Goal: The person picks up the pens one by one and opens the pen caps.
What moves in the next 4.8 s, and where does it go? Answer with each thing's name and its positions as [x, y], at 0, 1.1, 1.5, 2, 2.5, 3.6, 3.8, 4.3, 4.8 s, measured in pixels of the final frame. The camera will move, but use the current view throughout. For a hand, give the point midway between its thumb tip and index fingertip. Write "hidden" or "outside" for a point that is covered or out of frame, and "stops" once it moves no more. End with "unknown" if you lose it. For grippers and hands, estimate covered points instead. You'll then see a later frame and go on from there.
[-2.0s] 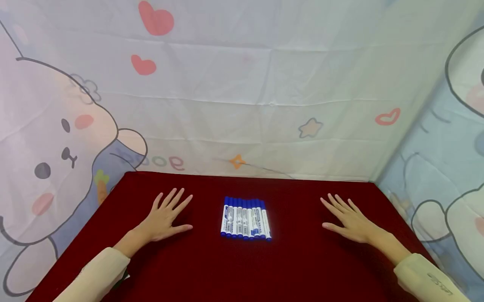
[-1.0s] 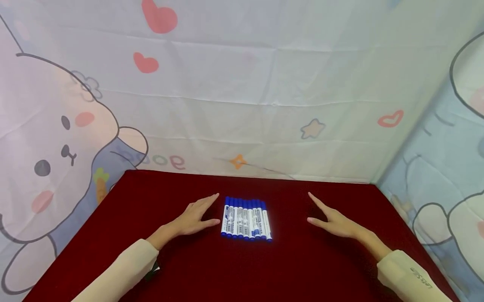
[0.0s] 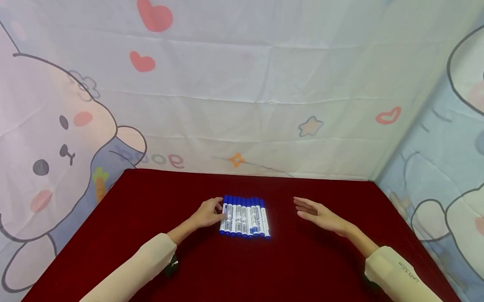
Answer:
white marker pen: [223, 217] [216, 215] [215, 216] [228, 218] [241, 220] [248, 223] stops
blue pen cap: [225, 200] [225, 198] [230, 203] [245, 212] [259, 219] [266, 224] stops
left hand: [223, 204] [221, 206] [221, 207] [231, 212] [240, 216] [248, 219] [249, 221] [252, 220] [254, 219]
right hand: [292, 202] [292, 206] [291, 205] [284, 206] [270, 212] [259, 221] [259, 222] [261, 223] [265, 223]

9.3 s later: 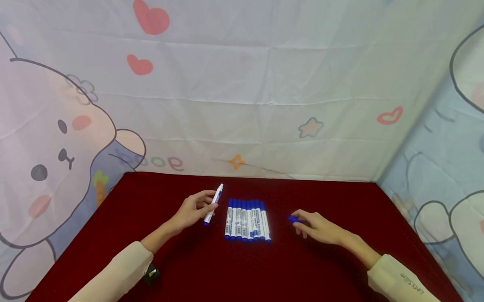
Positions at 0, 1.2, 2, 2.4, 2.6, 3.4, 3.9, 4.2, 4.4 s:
white marker pen: [214, 204] [197, 197] stops
blue pen cap: [293, 219] [293, 221] [293, 224] [293, 224] [294, 223] [301, 213] [303, 200] [306, 193] hidden
left hand: [217, 197] [200, 190] [200, 192] [195, 186] [196, 184] [220, 200] [237, 217] [239, 224] unknown
right hand: [288, 218] [287, 220] [287, 223] [288, 223] [288, 222] [293, 210] [297, 199] [300, 193] unknown

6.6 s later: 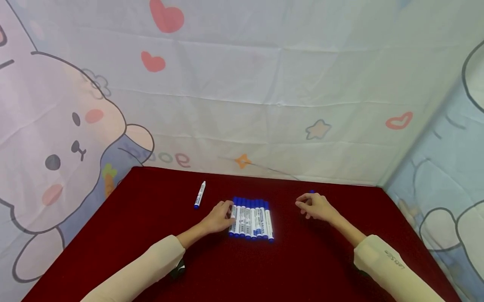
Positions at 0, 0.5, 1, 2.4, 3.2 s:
blue pen cap: [235, 200] [235, 201] [233, 203] [249, 210] hidden
right hand: [292, 199] [288, 206] [284, 211] [281, 215] unknown

